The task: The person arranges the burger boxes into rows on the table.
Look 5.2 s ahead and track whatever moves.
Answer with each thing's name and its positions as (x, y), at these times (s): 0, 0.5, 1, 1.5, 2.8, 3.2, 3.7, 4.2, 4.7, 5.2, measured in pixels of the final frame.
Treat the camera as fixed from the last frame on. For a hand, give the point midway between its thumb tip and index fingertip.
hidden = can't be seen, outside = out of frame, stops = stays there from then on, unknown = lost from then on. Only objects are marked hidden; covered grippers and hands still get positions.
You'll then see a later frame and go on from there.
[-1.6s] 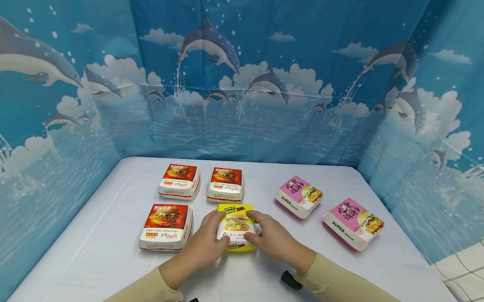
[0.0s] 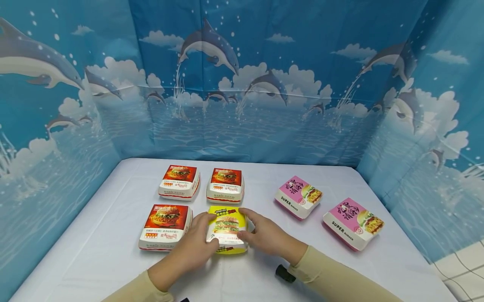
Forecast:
left hand: (225, 227) (224, 228) (226, 226) (226, 226) (226, 225) (226, 225) (226, 226) (228, 225) (233, 213) (261, 196)
right hand: (244, 223) (245, 222) (245, 221) (244, 221) (244, 220) (245, 220) (245, 220) (249, 218) (261, 210) (286, 193)

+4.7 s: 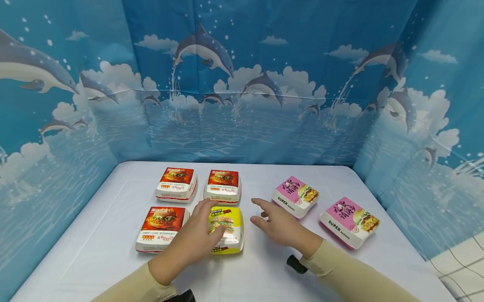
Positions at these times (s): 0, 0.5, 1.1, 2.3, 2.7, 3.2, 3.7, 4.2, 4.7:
pink burger box: (296, 196) (296, 196) (294, 196) (294, 198) (295, 197) (295, 197) (296, 198) (292, 195) (285, 189)
left hand: (230, 214) (257, 196) (285, 187) (295, 192) (294, 193) (294, 193) (294, 193) (291, 189) (283, 182)
right hand: (257, 210) (283, 193) (307, 184) (308, 194) (308, 195) (307, 196) (307, 196) (305, 192) (299, 188)

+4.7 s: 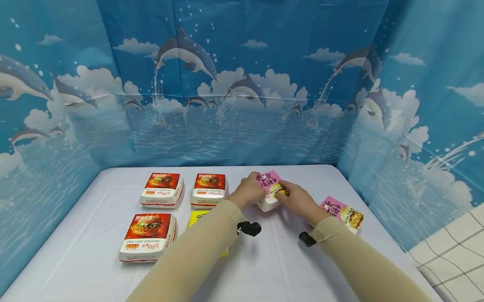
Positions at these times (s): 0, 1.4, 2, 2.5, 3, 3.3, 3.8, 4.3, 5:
pink burger box: (271, 190) (261, 189) (258, 190) stops
left hand: (269, 183) (260, 182) (262, 186) stops
right hand: (285, 187) (275, 190) (275, 190) (275, 191) (274, 191) stops

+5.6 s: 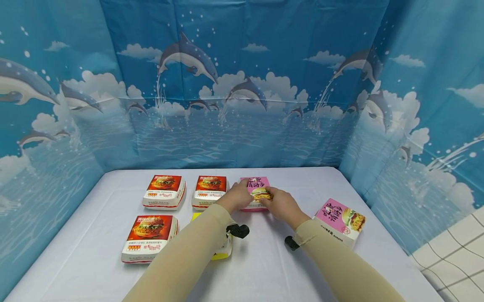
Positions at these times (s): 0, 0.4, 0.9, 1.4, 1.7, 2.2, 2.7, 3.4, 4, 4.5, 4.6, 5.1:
right hand: (271, 194) (271, 193) (272, 193) (272, 193) (272, 193) (273, 193) (274, 194) (277, 191) (297, 185) (324, 189) (331, 191) (356, 204)

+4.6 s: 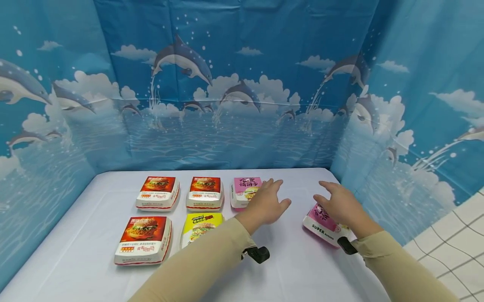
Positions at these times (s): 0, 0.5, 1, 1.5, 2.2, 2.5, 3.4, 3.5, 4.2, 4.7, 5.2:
pink burger box: (327, 222) (327, 222) (327, 222) (329, 224) (329, 224) (328, 224) (328, 224) (328, 224) (327, 224) (321, 223) (306, 225)
left hand: (294, 190) (313, 201) (325, 208) (333, 215) (332, 217) (332, 217) (332, 217) (332, 217) (330, 219) (325, 219) (308, 220)
right hand: (323, 190) (346, 203) (344, 208) (341, 212) (340, 212) (340, 212) (340, 212) (340, 212) (340, 212) (335, 210) (319, 213)

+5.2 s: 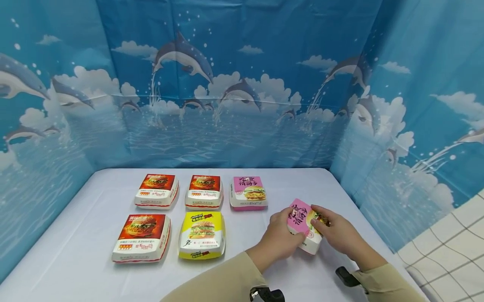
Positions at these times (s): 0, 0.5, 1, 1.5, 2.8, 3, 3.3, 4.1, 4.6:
pink burger box: (305, 225) (286, 228) (272, 230) (267, 231) (264, 232) stops
left hand: (307, 220) (288, 224) (274, 225) (269, 226) stops
right hand: (318, 213) (301, 215) (288, 217) (283, 218) (280, 223) (279, 224) stops

